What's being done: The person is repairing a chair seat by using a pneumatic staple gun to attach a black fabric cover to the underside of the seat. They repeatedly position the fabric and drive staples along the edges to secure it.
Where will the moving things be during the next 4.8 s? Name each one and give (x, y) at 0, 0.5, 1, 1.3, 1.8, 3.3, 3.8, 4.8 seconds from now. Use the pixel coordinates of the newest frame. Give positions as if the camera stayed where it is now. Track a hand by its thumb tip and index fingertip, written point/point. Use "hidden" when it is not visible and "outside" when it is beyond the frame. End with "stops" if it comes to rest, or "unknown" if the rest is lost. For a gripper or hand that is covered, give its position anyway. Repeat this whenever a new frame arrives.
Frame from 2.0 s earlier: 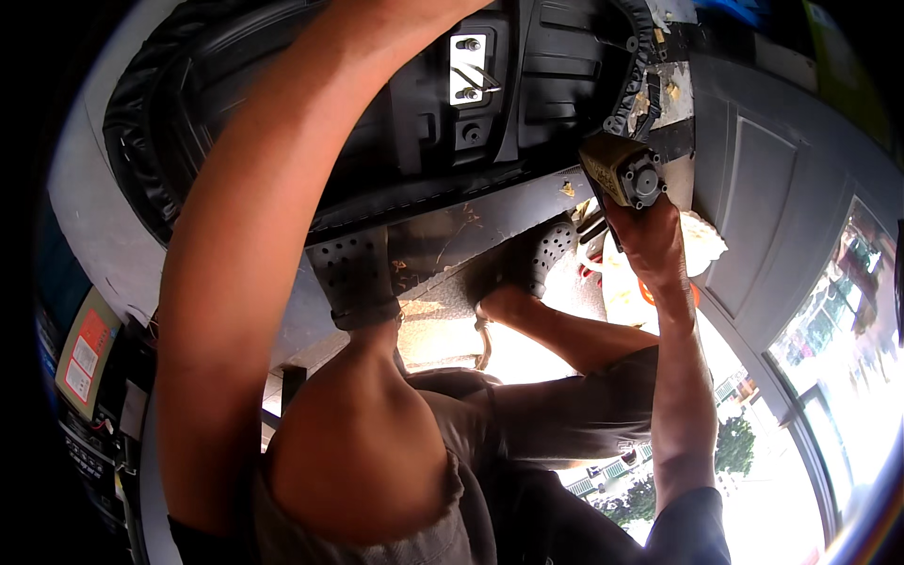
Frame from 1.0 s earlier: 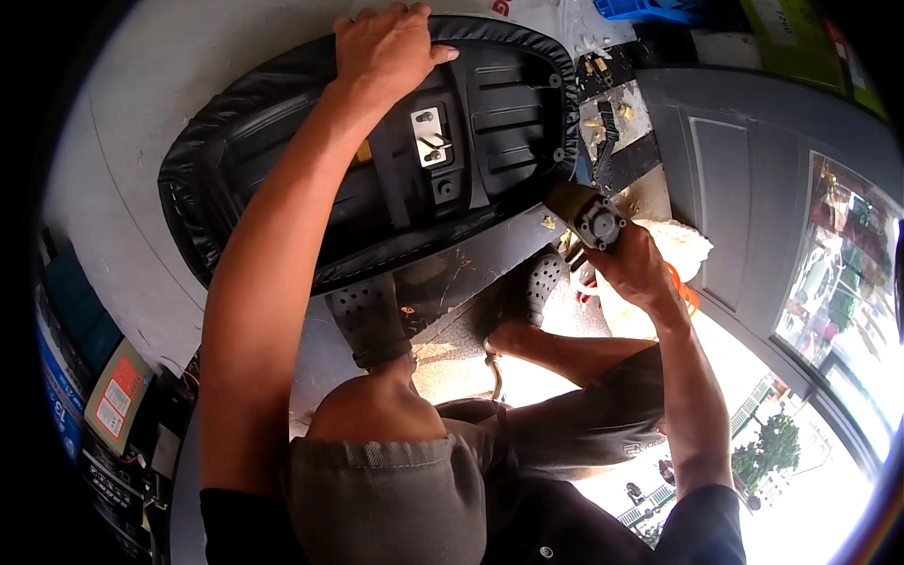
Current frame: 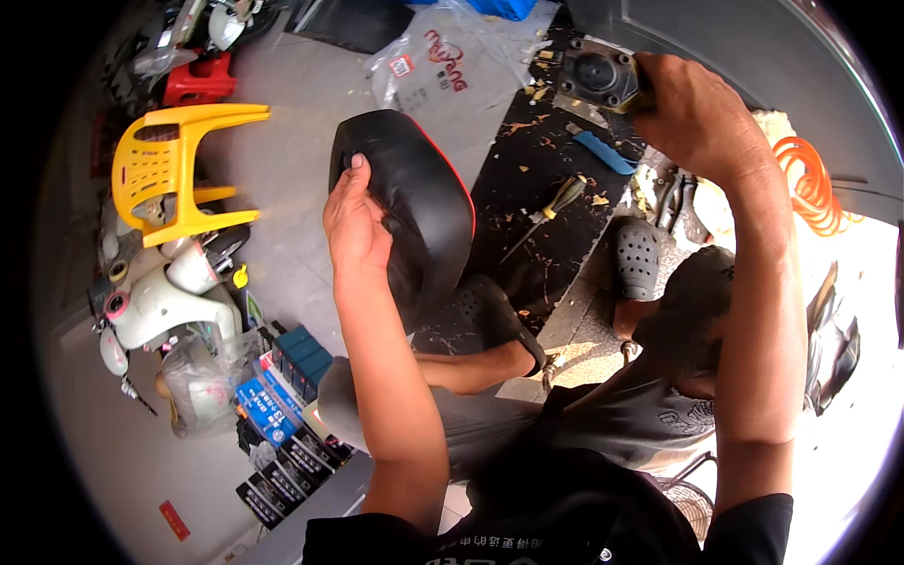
black padded seat with cover: (410, 212) (416, 232) (431, 249) (436, 245) (437, 249) (448, 253) (462, 250) (471, 259)
gold pneumatic staple gun: (605, 79) (565, 91) (541, 184) (547, 172) (527, 186) (541, 176) (569, 157) (574, 160)
left hand: (359, 152)/(376, 147) (454, 141)/(458, 149) (530, 195)/(525, 200) (530, 191)/(527, 190) (521, 195)/(519, 191) (546, 216)/(544, 211) (537, 212)/(525, 204) (552, 218)/(533, 214)
right hand: (654, 106)/(651, 89) (606, 120)/(601, 94) (564, 191)/(541, 169) (569, 183)/(548, 163) (550, 190)/(527, 170) (557, 178)/(524, 166) (587, 180)/(556, 155) (583, 179)/(566, 154)

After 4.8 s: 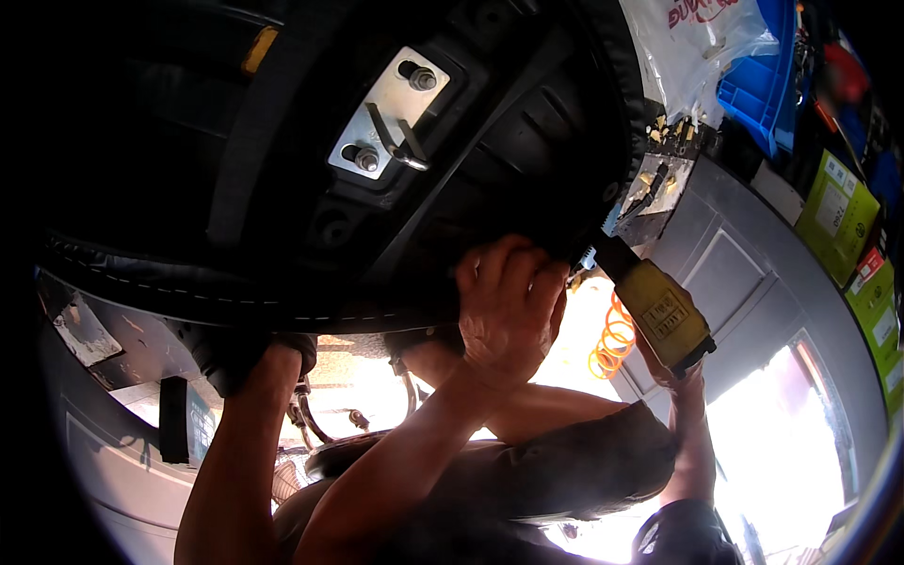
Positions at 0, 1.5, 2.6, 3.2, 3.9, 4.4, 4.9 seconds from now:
black padded seat with cover: (318, 120) (334, 153) (327, 91) (332, 117) (305, 134) (317, 127) (303, 142)
gold pneumatic staple gun: (660, 311) (618, 219) (647, 252) (599, 251) (587, 234) (593, 251) (596, 245)
left hand: (557, 281)/(561, 263) (536, 285)/(541, 253) (523, 266)/(530, 232) (520, 267)/(521, 247) (497, 270)/(501, 240) stops
right hand: (642, 325)/(651, 278) (616, 265)/(612, 236) (628, 293)/(630, 259) (597, 288)/(605, 249) (592, 276)/(598, 250) (601, 298)/(602, 270) (600, 299)/(600, 265)

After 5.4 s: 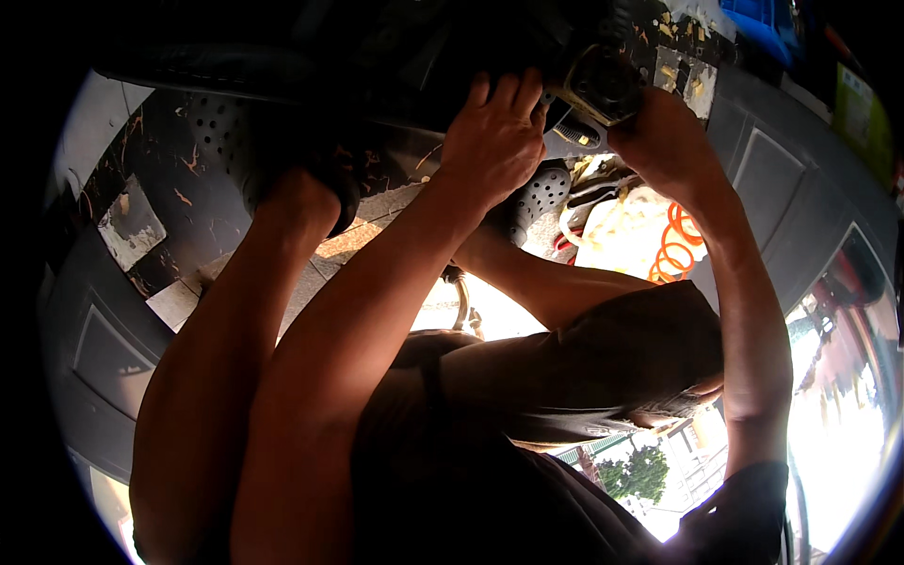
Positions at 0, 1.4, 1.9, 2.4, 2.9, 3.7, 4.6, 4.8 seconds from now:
black padded seat with cover: (360, 31) (374, 47) (406, 83) (464, 45) (431, 25) (370, 3) stops
gold pneumatic staple gun: (596, 85) (586, 100) (586, 100) (638, 134) (587, 116) (599, 118) (598, 112) (583, 112)
left hand: (545, 122)/(523, 113) (534, 129)/(526, 110) (521, 129)/(519, 117) (512, 131)/(522, 112) (523, 130)/(524, 109) (519, 106)/(521, 119) stops
right hand: (618, 127)/(622, 112) (600, 146)/(600, 120) (595, 138)/(593, 117) (618, 165)/(612, 134) (586, 160)/(593, 137) (571, 153)/(578, 149) (566, 149)/(573, 146) (558, 148)/(564, 142)

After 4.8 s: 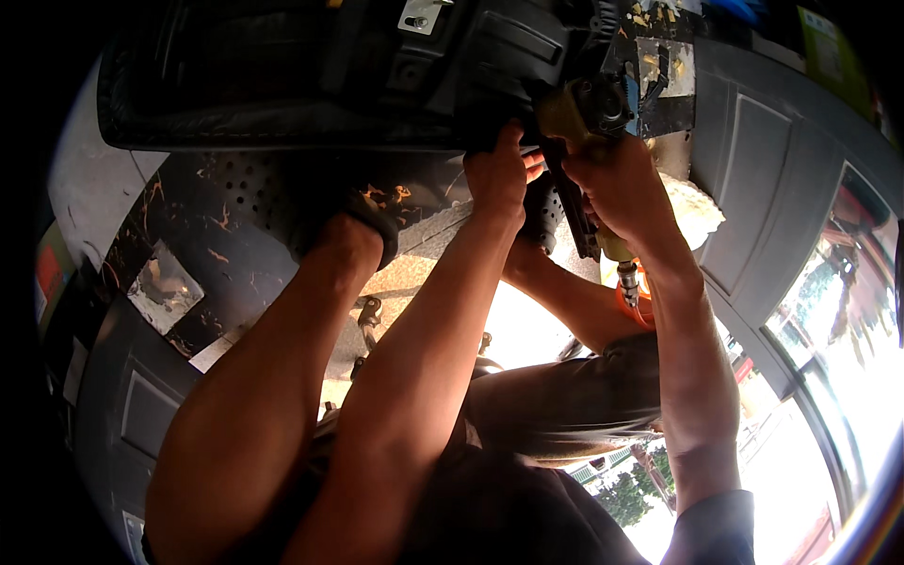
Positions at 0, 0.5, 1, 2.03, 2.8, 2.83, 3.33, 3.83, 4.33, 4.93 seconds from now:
black padded seat with cover: (360, 49) (353, 48) (362, 58) (363, 63) (363, 61) (363, 62) (362, 62) (364, 43) (370, 58) (378, 68)
gold pneumatic staple gun: (582, 120) (575, 123) (597, 131) (586, 129) (594, 135) (593, 133) (581, 123) (624, 143) (597, 120) (602, 116)
left hand: (518, 121)/(518, 133) (511, 122)/(510, 132) (515, 120)/(515, 127) (518, 124)/(521, 124) (515, 116)/(524, 126) (516, 116)/(524, 127) (518, 123)/(518, 123) (525, 116)/(514, 121) (538, 116)/(506, 120) (536, 113)/(506, 116)
right hand: (567, 158)/(571, 151) (559, 150)/(565, 144) (601, 165)/(601, 151) (569, 158)/(573, 143) (580, 165)/(584, 156) (580, 166)/(584, 155) (571, 158)/(573, 141) (612, 175)/(611, 160) (603, 154)/(599, 141) (598, 148)/(595, 134)

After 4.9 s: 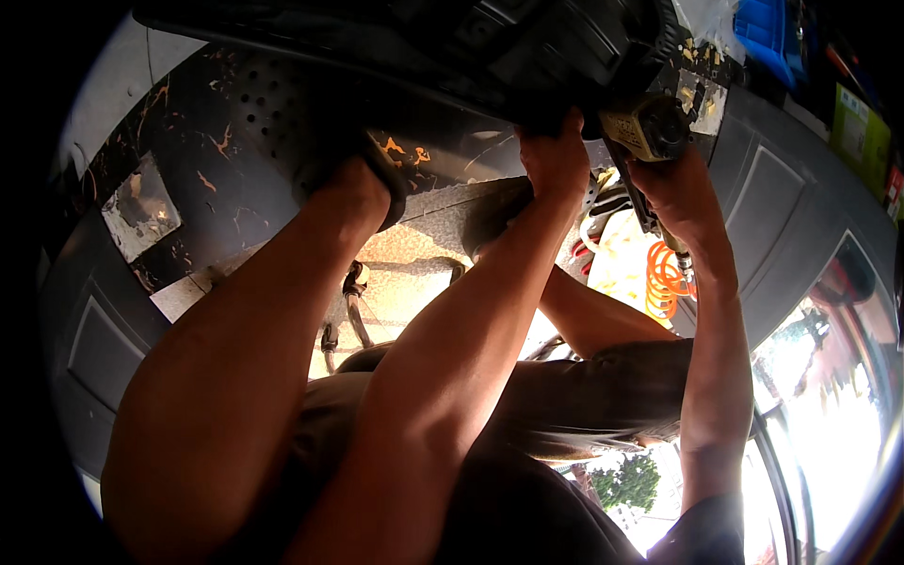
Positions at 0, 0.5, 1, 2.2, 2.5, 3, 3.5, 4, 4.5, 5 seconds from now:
black padded seat with cover: (431, 28) (430, 20) (436, 25) (473, 41) outside outside outside (430, 0) (425, 21) (434, 18)
gold pneumatic staple gun: (644, 133) (643, 131) (669, 138) (729, 132) (779, 128) (815, 171) (731, 150) (664, 155) (635, 147) (676, 174)
left hand: (575, 114)/(541, 110) (571, 115)/(539, 109) (569, 120)/(533, 120) (560, 118)/(536, 117) (537, 110)/(532, 103) (552, 101)/(553, 108) (505, 91)/(495, 93) (562, 130)/(553, 116) (563, 130)/(549, 114) (563, 130)/(560, 127)
right hand: (635, 161)/(632, 148) (638, 165)/(638, 152) (659, 172)/(660, 157) (717, 164)/(707, 136) (763, 161)/(751, 136) (807, 181)/(802, 149) (728, 181)/(712, 139) (652, 184)/(660, 162) (622, 177)/(628, 159) (689, 209)/(692, 163)

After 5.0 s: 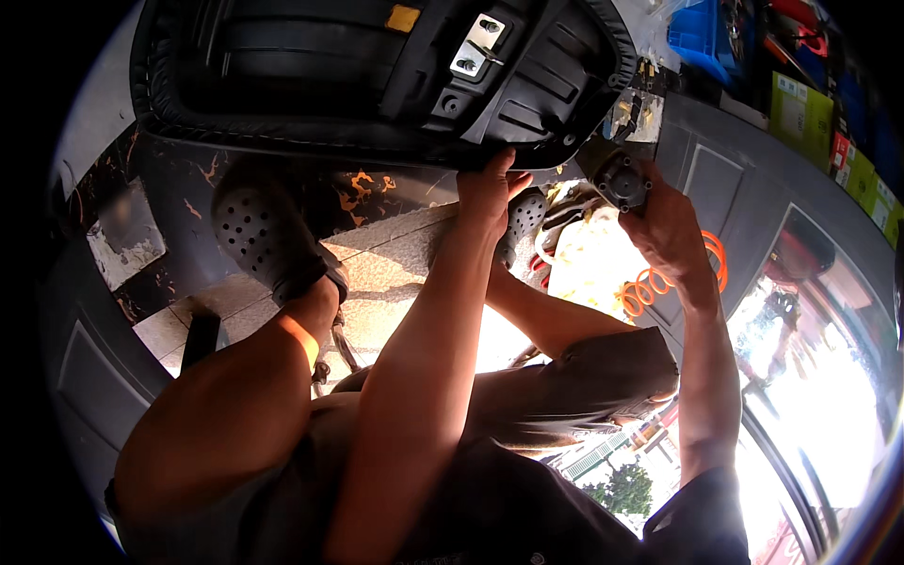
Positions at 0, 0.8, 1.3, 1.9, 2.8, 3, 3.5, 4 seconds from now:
black padded seat with cover: (395, 56) (386, 63) (404, 57) (399, 91) (406, 93) (406, 87) (402, 90) (407, 74)
gold pneumatic staple gun: (614, 177) (590, 187) (617, 168) (607, 153) (603, 149) (600, 150) (594, 148) (637, 159)
left hand: (512, 151)/(510, 149) (490, 168)/(488, 156) (510, 148)/(502, 154) (540, 144)/(535, 142) (541, 143)/(537, 140) (539, 143)/(536, 143) (534, 142)/(531, 144) (534, 142)/(524, 138)
right hand: (629, 206)/(628, 165) (614, 206)/(616, 176) (623, 207)/(618, 172) (604, 178)/(597, 158) (595, 183)/(589, 167) (590, 182)/(586, 168) (586, 176)/(586, 168) (623, 190)/(617, 174)

